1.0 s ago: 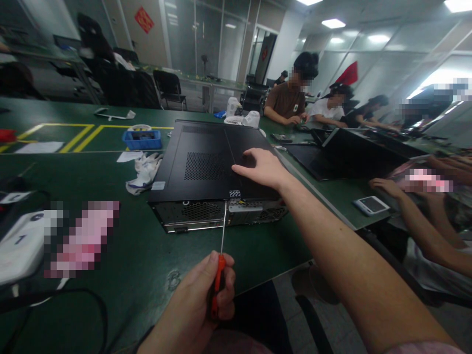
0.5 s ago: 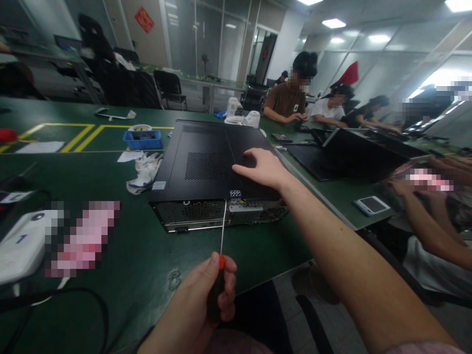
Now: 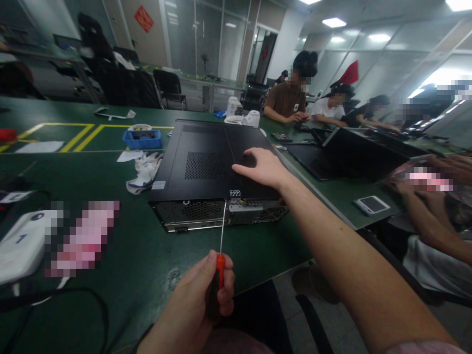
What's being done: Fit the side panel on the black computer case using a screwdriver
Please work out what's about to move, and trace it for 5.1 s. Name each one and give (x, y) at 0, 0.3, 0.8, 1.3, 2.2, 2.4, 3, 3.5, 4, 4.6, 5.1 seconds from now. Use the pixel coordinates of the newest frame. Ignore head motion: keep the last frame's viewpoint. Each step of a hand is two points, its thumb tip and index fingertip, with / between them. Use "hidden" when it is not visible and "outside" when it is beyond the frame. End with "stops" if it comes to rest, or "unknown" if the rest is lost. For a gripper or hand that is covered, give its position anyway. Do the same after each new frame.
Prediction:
left hand: (219, 249)/(231, 266) (228, 252)/(227, 274) (223, 249)/(232, 267) (227, 252)/(230, 273) (223, 251)/(229, 267) (228, 254)/(230, 276) (222, 252)/(229, 263) (225, 250)/(233, 269) (221, 250)/(227, 267) (224, 248)/(229, 271) (225, 248)/(231, 265)

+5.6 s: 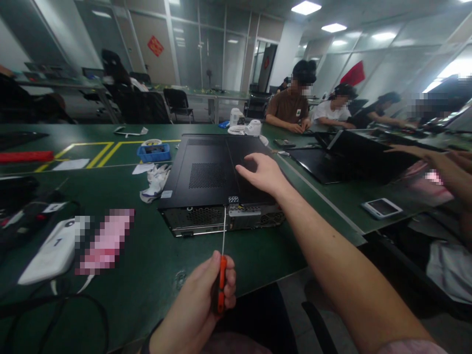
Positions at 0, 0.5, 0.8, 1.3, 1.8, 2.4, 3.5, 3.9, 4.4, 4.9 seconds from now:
orange-handled screwdriver: (223, 264) (225, 265) (226, 268) (229, 270) (233, 268) (239, 265) (244, 265) (243, 264) (247, 269) (264, 271)
left hand: (225, 248)/(233, 266) (228, 249)/(235, 266) (230, 250)/(237, 264) (221, 246)/(225, 253) (176, 199)/(166, 187) (173, 196)/(174, 182) (172, 199)/(173, 183) (172, 199)/(174, 185) (181, 203)/(180, 189) (203, 213)/(195, 197)
right hand: (238, 166)/(243, 160) (237, 256)/(239, 218) (229, 315)/(245, 279) (225, 308)/(221, 290) (230, 301)/(224, 283) (239, 297)/(231, 281) (246, 294)/(236, 281) (245, 293)/(235, 280) (247, 299)/(238, 284) (267, 299)/(257, 282)

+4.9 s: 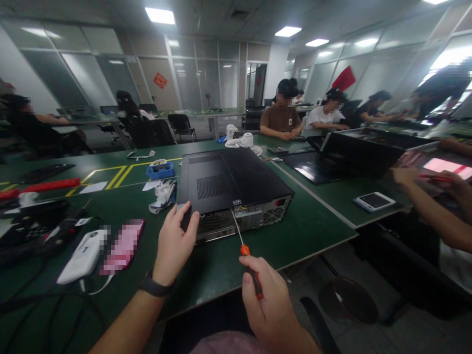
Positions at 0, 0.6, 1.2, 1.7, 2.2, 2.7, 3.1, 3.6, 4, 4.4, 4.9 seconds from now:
orange-handled screwdriver: (246, 254) (245, 253) (245, 252) (244, 252) (244, 253) (235, 261) (236, 260) (239, 260) (241, 262) (234, 261) (230, 265)
left hand: (198, 214)/(192, 202) (226, 218)/(224, 202) (244, 218)/(245, 227) (243, 212)/(247, 216) (242, 212)/(247, 218) (237, 217)/(241, 224) (234, 225)/(237, 232) (195, 194)/(196, 190) (210, 195)/(208, 188) stops
right hand: (248, 276)/(239, 262) (248, 276)/(238, 263) (248, 277)/(239, 263) (247, 278)/(237, 263) (246, 278)/(236, 264) (239, 288)/(229, 274) (241, 288)/(240, 264) (242, 278)/(242, 266) (242, 268)/(243, 275) (232, 263)/(230, 278) (234, 255)/(223, 274)

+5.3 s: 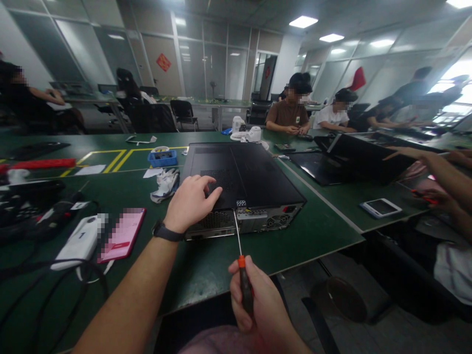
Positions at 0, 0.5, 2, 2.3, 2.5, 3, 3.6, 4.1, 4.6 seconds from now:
left hand: (221, 189)/(216, 185) (217, 182)/(208, 198) (219, 186)/(211, 196) (219, 187)/(211, 196) (219, 187)/(211, 196) (219, 187)/(211, 196) (219, 187)/(211, 196) (219, 187)/(211, 197) (222, 196)/(216, 200)
right hand: (246, 254)/(233, 270) (243, 253)/(235, 268) (240, 252)/(233, 266) (242, 250)/(231, 263) (237, 252)/(234, 270) (239, 251)/(233, 269) (239, 252)/(233, 268) (237, 252)/(234, 268) (244, 253)/(233, 267)

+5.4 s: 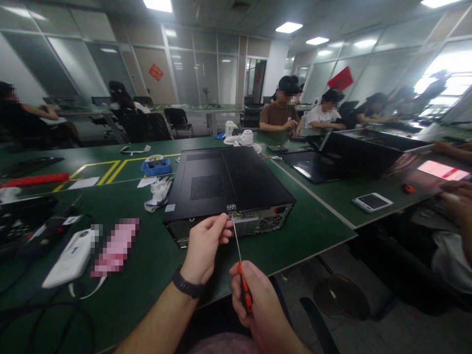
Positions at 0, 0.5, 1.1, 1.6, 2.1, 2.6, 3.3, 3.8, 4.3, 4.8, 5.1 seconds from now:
orange-handled screwdriver: (240, 267) (242, 263) (232, 262) (230, 264) (233, 265) stops
black computer case: (226, 203) (226, 203) (226, 203) (226, 203) (226, 203) (226, 203) (227, 203) (239, 200) (253, 202) (276, 191) (281, 185)
black side panel: (226, 180) (226, 180) (226, 180) (226, 180) (226, 180) (224, 181) (225, 181) (234, 175) (252, 178) (273, 170) (280, 165)
left hand: (230, 213)/(230, 217) (214, 260)/(217, 261) (208, 268)/(210, 267) (200, 266)/(199, 262) (162, 233)/(153, 226) (174, 206)/(175, 202) (175, 205)/(174, 200) (194, 202)/(189, 198) (208, 199)/(201, 196) (237, 186)/(235, 188) (250, 183)/(244, 181)
right hand: (242, 259)/(231, 273) (245, 268)/(241, 261) (236, 265)/(230, 257) (233, 269)/(230, 256) (268, 229)/(276, 216) (285, 192)/(279, 195) (287, 192)/(277, 197) (297, 184)/(286, 190) (320, 196)/(308, 205) (340, 189)/(326, 198) (329, 185)/(334, 183)

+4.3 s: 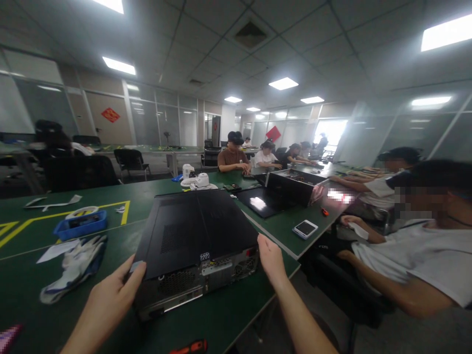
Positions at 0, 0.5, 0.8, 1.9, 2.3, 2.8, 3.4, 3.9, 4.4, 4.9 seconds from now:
black computer case: (198, 253) (222, 235) (229, 227) (231, 224) stops
black side panel: (197, 225) (219, 213) (226, 207) stops
left hand: (143, 261)/(138, 256) (182, 237)/(182, 238) (198, 229)/(194, 227) (216, 230)/(214, 218) (216, 231)/(214, 220) (215, 231)/(213, 221) (215, 231)/(213, 221) (217, 231)/(214, 221) (211, 226)/(204, 215) (196, 224)/(194, 220)
right hand: (259, 234)/(253, 243) (274, 223)/(268, 232) (269, 219)/(273, 216) (254, 222)/(258, 208) (254, 223)/(258, 209) (258, 222)/(259, 211) (258, 223)/(260, 212) (262, 223)/(260, 213) (267, 209)/(269, 207) (267, 213)/(270, 213)

